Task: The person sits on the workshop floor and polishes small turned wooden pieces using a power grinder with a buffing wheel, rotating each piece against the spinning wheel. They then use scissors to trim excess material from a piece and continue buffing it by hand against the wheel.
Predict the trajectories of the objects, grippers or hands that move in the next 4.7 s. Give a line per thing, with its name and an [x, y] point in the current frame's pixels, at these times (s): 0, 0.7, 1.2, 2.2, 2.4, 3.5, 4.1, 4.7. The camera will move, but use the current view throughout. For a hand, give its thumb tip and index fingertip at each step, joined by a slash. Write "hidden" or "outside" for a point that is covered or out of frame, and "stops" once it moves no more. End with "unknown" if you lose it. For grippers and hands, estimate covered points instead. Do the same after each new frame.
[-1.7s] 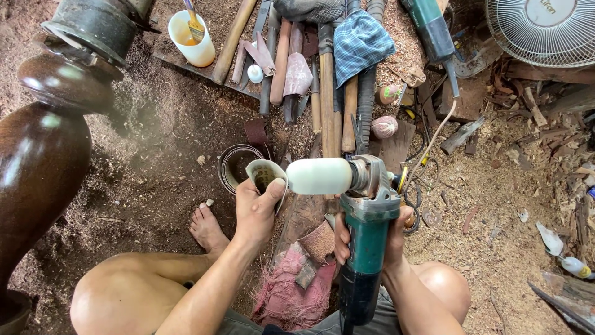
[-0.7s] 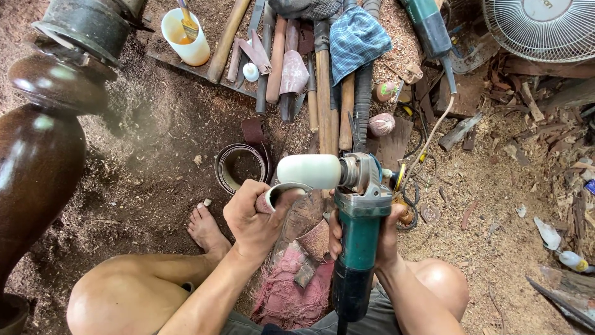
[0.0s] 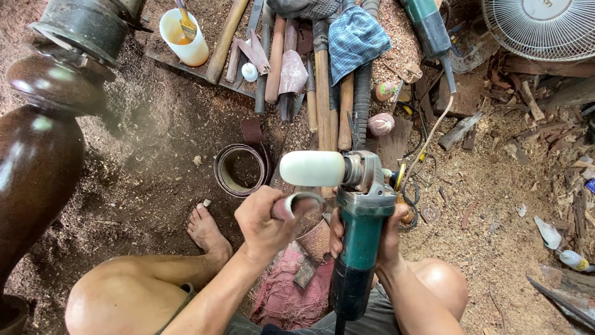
teal and black angle grinder: [359, 237] [344, 238] [348, 238] [413, 234] [405, 241] [340, 239] [346, 238] [349, 245]
white cylindrical buffing head: [312, 168] [304, 162] [308, 162] [397, 150] [372, 169] [283, 203] [288, 191] [332, 205]
curled piece of sandpaper: [297, 204] [278, 174] [271, 174] [324, 222] [312, 221] [312, 221] [312, 221] hidden
left hand: [314, 205]/[291, 203] [293, 173]/[284, 165] [285, 174]/[281, 170] [321, 230]/[314, 199] [311, 187]/[305, 147] [285, 222]/[297, 189] [287, 210]/[290, 179] [327, 246]/[325, 197]
right hand: [408, 211]/[339, 206] [392, 224]/[331, 203] [397, 225]/[335, 203] [471, 224]/[390, 185] [440, 238]/[384, 199] [342, 259]/[323, 206] [351, 252]/[332, 206] [395, 223]/[331, 212]

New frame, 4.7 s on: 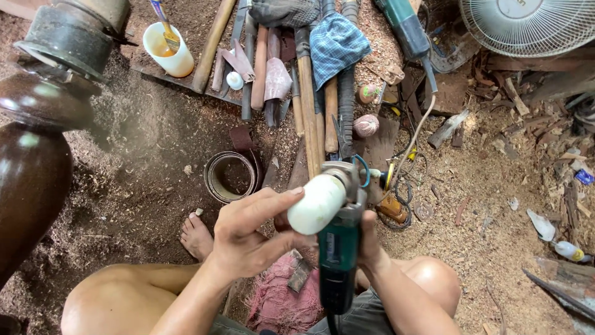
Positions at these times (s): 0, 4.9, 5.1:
teal and black angle grinder: [337, 244] hidden [359, 321]
white cylindrical buffing head: [315, 205] [363, 292] [352, 286]
right hand: [379, 219]/[319, 213] [365, 318]/[360, 306] [359, 299]/[363, 275]

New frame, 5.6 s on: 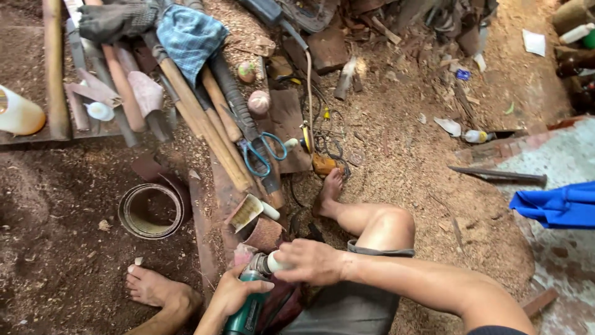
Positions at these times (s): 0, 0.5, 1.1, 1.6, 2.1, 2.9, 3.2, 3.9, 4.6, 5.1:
teal and black angle grinder: [249, 300] [215, 306] [207, 276] [247, 265] [212, 291] stops
white cylindrical buffing head: [277, 262] [272, 259] [286, 119] [274, 128] stops
reddish sandpaper-covered sanding head: [258, 102] [258, 102] [258, 102] [258, 102] [252, 124] [212, 215] [196, 198] [200, 208] [194, 206] [199, 214]
left hand: [267, 289]/[259, 277] [264, 285]/[256, 274] [267, 296]/[248, 263] [273, 306]/[260, 273] unknown
right hand: [291, 280]/[275, 268] [285, 272]/[270, 262] [288, 124]/[287, 107] [264, 110]/[276, 90] [247, 137]/[255, 107] [224, 213]/[205, 185] [211, 226]/[195, 166] [219, 222]/[209, 203] [216, 217]/[191, 197] [224, 230]/[186, 208]

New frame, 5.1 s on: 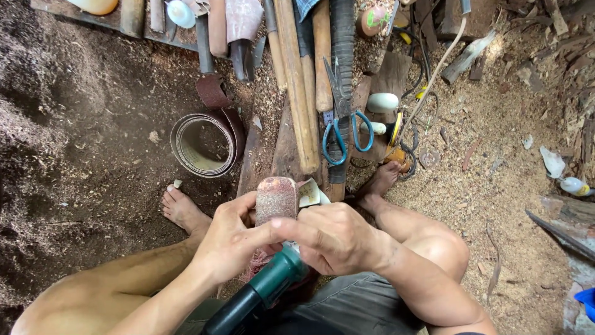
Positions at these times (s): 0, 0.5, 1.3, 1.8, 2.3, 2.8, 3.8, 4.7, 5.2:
reddish sandpaper-covered sanding head: [277, 205] [285, 226] [266, 223] [267, 229] [268, 225] [268, 226] [272, 235] [271, 232] [273, 246]
left hand: [286, 223]/[284, 208] [289, 252]/[300, 219] [276, 258]/[270, 187] [282, 256]/[271, 191] [281, 251]/[276, 196] [276, 246]/[277, 199] [282, 263]/[282, 224] [280, 256]/[278, 216] [276, 276]/[272, 237]
right hand: [300, 239]/[278, 216] [308, 264]/[325, 270] [273, 277]/[289, 188] [275, 271]/[271, 195] [276, 267]/[270, 197] [278, 281]/[271, 192] [275, 270]/[279, 208] [271, 270]/[276, 202] [277, 280]/[283, 218]

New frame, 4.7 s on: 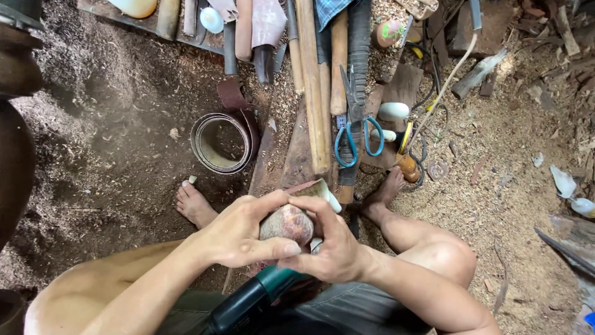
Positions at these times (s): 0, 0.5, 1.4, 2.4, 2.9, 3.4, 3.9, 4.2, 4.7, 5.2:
reddish sandpaper-covered sanding head: [286, 228] [287, 242] [285, 215] [289, 232] [283, 222] [292, 230] [294, 228] [295, 229] [302, 221] [309, 214]
left hand: [295, 251]/[294, 213] [290, 269]/[287, 233] [285, 231]/[292, 197] [300, 254]/[300, 199] [294, 234]/[292, 200] [302, 249]/[301, 209] [302, 241]/[296, 201] [303, 234]/[298, 201] [300, 223]/[296, 193] [288, 236]/[286, 205]
right hand: [283, 265]/[293, 200] [288, 277]/[299, 216] [299, 256]/[313, 182] [302, 238]/[307, 203] [313, 233]/[308, 212] [313, 239]/[308, 219] [315, 230]/[309, 213] [314, 232]/[310, 219] [330, 207]/[314, 198] [327, 201]/[319, 208]

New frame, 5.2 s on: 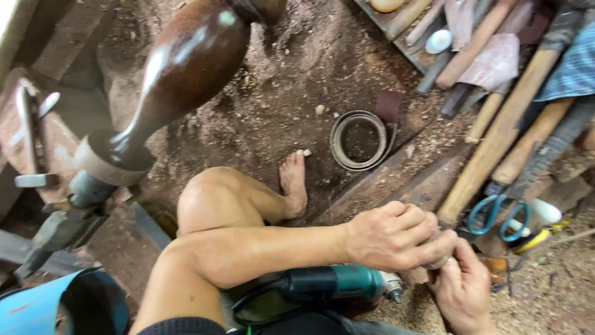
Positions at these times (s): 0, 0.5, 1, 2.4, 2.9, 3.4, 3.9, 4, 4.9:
reddish sandpaper-covered sanding head: [437, 253] [415, 253] [418, 248] [417, 258] [416, 251] [424, 243] [421, 241] [418, 238] [426, 245]
left hand: [425, 258]/[450, 233] [418, 257]/[452, 234] [413, 251]/[449, 225] [422, 280]/[457, 239] [419, 284]/[440, 241] [435, 267]/[441, 236] [441, 266]/[442, 219] [440, 256]/[441, 218] [441, 268]/[437, 235]
right hand: [444, 254]/[432, 254] [424, 259]/[417, 242] [424, 282]/[416, 245] [432, 284]/[430, 299] [445, 284]/[434, 298] [457, 271]/[439, 283] [436, 265]/[425, 258] [423, 267]/[418, 253] [423, 278]/[453, 250]

